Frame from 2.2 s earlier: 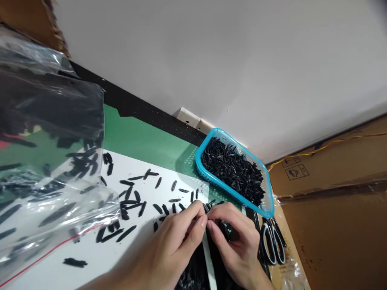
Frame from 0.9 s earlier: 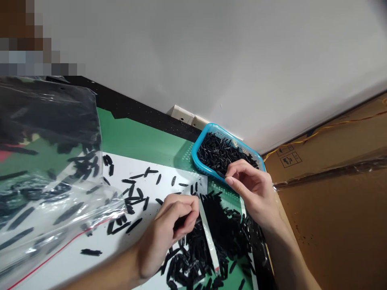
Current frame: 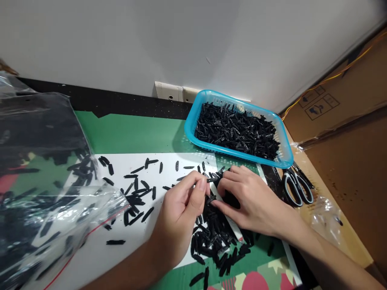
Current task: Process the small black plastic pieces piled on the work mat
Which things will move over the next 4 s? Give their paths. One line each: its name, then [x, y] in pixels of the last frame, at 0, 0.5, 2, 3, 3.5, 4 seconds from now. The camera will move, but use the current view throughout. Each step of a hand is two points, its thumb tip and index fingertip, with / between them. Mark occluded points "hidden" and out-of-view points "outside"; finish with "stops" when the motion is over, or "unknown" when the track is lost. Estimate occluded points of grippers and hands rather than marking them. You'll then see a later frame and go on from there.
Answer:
long flat metal tool: [227, 213] [219, 195] [294, 204] [266, 220] [271, 229] [271, 224]
small black plastic piece: [209, 181] [202, 176] [210, 178] [211, 176] [215, 186] [217, 182]
left hand: [204, 179]/[206, 199] [197, 173]/[198, 192] [206, 181]/[213, 185] [208, 185]/[209, 201] [213, 190]/[206, 214] [216, 191]/[221, 198]
right hand: [213, 201]/[226, 202] [222, 196]/[228, 202] [237, 187]/[233, 189] [232, 196]/[229, 194] [224, 194]/[221, 199] [234, 180]/[228, 185]

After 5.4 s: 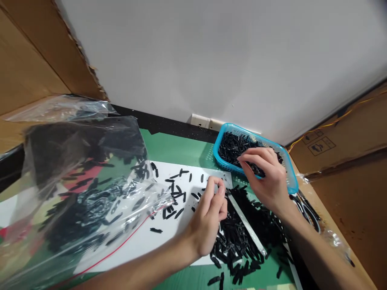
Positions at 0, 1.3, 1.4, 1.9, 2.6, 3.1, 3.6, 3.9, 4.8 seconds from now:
left hand: [224, 184]/[226, 195] [233, 186]/[227, 205] [232, 186]/[227, 203] [235, 187]/[229, 203] [238, 186]/[229, 208] [237, 184]/[224, 205] [236, 185]/[224, 207] [230, 184]/[226, 207] [232, 188]/[226, 204]
right hand: [243, 162]/[237, 162] [238, 194]/[237, 193] [238, 193]/[237, 192] [240, 191]/[239, 192] [241, 190]/[239, 194] [240, 190]/[236, 188] [240, 189]/[238, 194] [239, 191]/[237, 197] [236, 196]/[235, 201]

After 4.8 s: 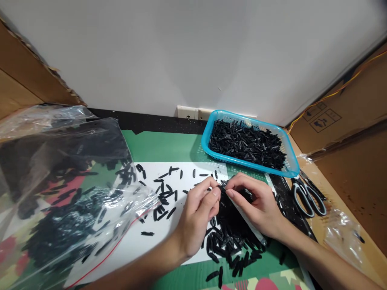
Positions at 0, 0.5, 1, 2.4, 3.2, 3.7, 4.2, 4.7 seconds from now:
small black plastic piece: [223, 188] [226, 187] [229, 189] [237, 200] hidden hidden hidden hidden
left hand: [221, 184]/[217, 201] [227, 189]/[220, 208] [229, 195]/[225, 211] [234, 210]/[226, 224] [225, 191]/[222, 208] [205, 177]/[213, 188] [210, 177]/[223, 188] [227, 193]/[221, 211]
right hand: [227, 191]/[227, 196] [230, 193]/[232, 203] [232, 191]/[239, 205] [237, 203]/[245, 220] [232, 153]/[235, 159] [207, 223]/[202, 219] [219, 225]/[209, 222] [231, 187]/[227, 192]

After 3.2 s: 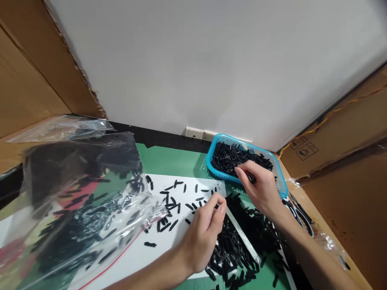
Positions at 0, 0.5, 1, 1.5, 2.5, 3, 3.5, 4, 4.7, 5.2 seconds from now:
left hand: [228, 203]/[224, 220] [211, 190]/[216, 201] [215, 190]/[226, 201] [229, 205]/[222, 223] [229, 202]/[226, 224] [222, 202]/[224, 214] [221, 199]/[224, 198] [228, 200]/[229, 210] [219, 197]/[220, 203] [220, 197]/[219, 204]
right hand: [234, 171]/[236, 176] [210, 232]/[206, 229] [222, 233]/[213, 230] [233, 200]/[229, 204] [247, 200]/[248, 215] [228, 196]/[227, 203] [217, 222]/[213, 231] [231, 196]/[231, 196] [229, 197]/[228, 195] [226, 194]/[227, 196]

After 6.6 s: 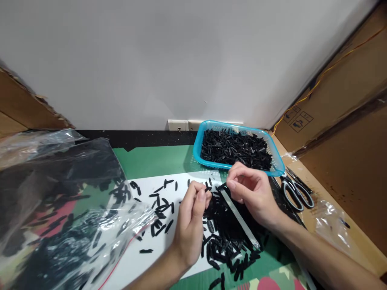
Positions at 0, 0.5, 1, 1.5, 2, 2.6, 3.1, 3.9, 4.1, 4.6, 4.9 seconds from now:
left hand: [204, 187]/[207, 203] [215, 190]/[216, 203] [214, 188]/[214, 204] [215, 188]/[215, 205] [212, 189]/[214, 202] [213, 191]/[216, 207] [213, 189]/[216, 203] [215, 190]/[216, 199] [216, 190]/[217, 200] stops
right hand: [226, 185]/[228, 187] [226, 187]/[227, 189] [224, 187]/[223, 192] [220, 199]/[222, 194] [234, 183]/[235, 188] [221, 190]/[217, 192] [222, 194]/[221, 194] [222, 195]/[223, 190] [221, 195]/[221, 189] [221, 195]/[223, 191] [226, 192]/[225, 192]

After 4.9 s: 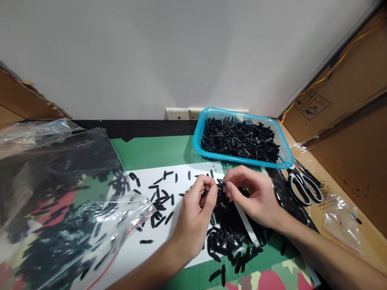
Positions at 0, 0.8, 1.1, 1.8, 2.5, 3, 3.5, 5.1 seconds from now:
clear zip bag of black pieces: [64, 209] [64, 209] [64, 209] [64, 209] [64, 209] [64, 209] [64, 209] [65, 225]
left hand: [217, 185]/[218, 194] [210, 189]/[212, 193] [205, 183]/[211, 180] [207, 177]/[216, 173] [218, 182]/[221, 187] [213, 183]/[218, 191] [218, 186]/[219, 192] [74, 244]/[46, 226]
right hand: [225, 185]/[224, 186] [236, 155]/[226, 151] [216, 200]/[209, 198] [217, 197]/[212, 183] [222, 188]/[213, 182] [225, 184]/[224, 187] [223, 184]/[222, 187] [223, 217]/[235, 225]

